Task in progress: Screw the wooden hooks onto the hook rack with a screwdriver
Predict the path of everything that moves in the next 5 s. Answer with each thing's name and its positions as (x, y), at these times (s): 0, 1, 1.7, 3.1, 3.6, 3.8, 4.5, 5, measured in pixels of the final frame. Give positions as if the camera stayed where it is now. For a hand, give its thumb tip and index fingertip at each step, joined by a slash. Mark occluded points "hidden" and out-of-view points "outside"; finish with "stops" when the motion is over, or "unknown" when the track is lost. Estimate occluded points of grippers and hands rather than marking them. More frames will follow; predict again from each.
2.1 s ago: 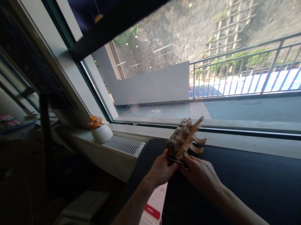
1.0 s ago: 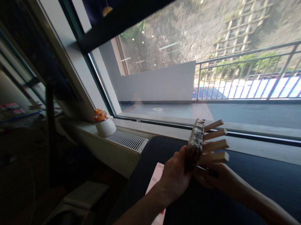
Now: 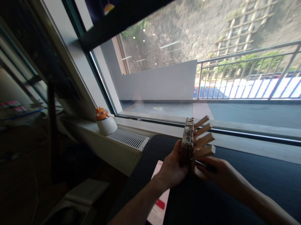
black-handled screwdriver: (208, 167) (199, 167) (217, 157) (218, 160) (223, 162) (224, 163) (221, 166) (227, 166)
left hand: (192, 167)/(186, 142) (194, 163)/(184, 150) (198, 161)/(193, 162) (203, 161)/(201, 161) (202, 160)/(201, 161) (203, 159)/(201, 160) (200, 161)/(201, 162) (205, 162)/(200, 161)
right hand: (196, 166)/(193, 164) (196, 167)/(196, 171) (202, 157)/(205, 164) (207, 161)/(209, 165) (208, 163)/(216, 169) (208, 162)/(214, 167) (206, 165)/(212, 168) (206, 164)/(212, 169)

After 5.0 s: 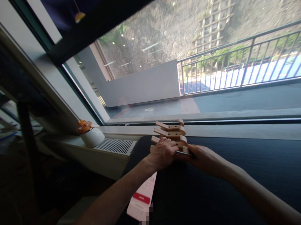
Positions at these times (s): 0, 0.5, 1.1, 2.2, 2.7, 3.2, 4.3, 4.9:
wooden hook rack: (171, 137) (171, 137) (170, 139) (177, 139) (174, 138) (172, 133) (172, 141) (172, 143)
black-handled screwdriver: (189, 154) (189, 155) (190, 154) (213, 174) (218, 176) stops
left hand: (181, 154)/(178, 154) (180, 155)/(179, 155) (175, 161)/(178, 163) (178, 155)/(177, 152) (174, 152)/(174, 150) (171, 151)/(173, 146) (167, 156)/(165, 159) (163, 161)/(164, 149)
right hand: (181, 155)/(187, 158) (182, 156)/(187, 158) (187, 158)/(187, 156) (217, 176)/(211, 175) (184, 176)/(185, 184) (180, 126)/(181, 124) (181, 140)/(179, 146) (185, 155)/(183, 142)

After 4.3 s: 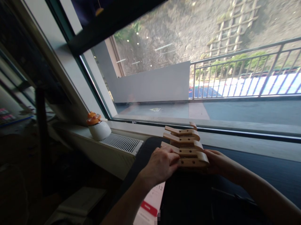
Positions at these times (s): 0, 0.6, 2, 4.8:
left hand: (180, 164)/(177, 167) (174, 168)/(176, 156) (178, 158)/(176, 146) (178, 163)/(178, 160)
right hand: (197, 149)/(193, 154) (201, 167)/(196, 150) (201, 154)/(197, 151) unknown

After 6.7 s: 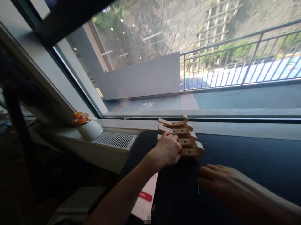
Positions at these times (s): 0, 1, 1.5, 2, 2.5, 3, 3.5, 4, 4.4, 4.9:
wooden hook rack: (182, 138) (176, 136) (174, 136) (174, 136) (172, 136) (174, 135) (174, 135) (177, 135) stops
left hand: (181, 155)/(180, 154) (181, 155)/(180, 155) (182, 155)/(179, 153) (183, 155)/(179, 153) (185, 155)/(180, 152) (186, 150)/(185, 152) (192, 147)/(190, 148) (196, 148)/(191, 148) (194, 149)/(192, 148) (194, 150)/(193, 149)

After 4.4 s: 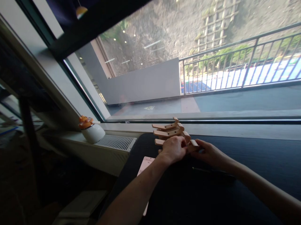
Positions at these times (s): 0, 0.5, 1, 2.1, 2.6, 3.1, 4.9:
right hand: (191, 152)/(190, 148) (191, 153)/(190, 150) (191, 153)/(191, 151) (191, 144)/(193, 148) stops

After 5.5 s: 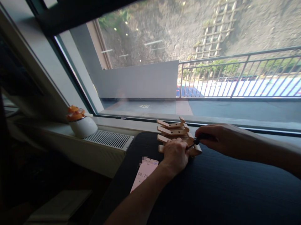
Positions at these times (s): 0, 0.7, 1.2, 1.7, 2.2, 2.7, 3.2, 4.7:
black-handled screwdriver: (201, 138) (198, 141) (196, 139) (197, 138) (197, 137) (194, 138) (193, 137) hidden
right hand: (202, 140)/(199, 143) (201, 143)/(198, 146) (196, 140)/(195, 144) (195, 138)/(194, 137) (195, 137)/(195, 138) (192, 138)/(194, 139) (192, 137)/(197, 140) unknown

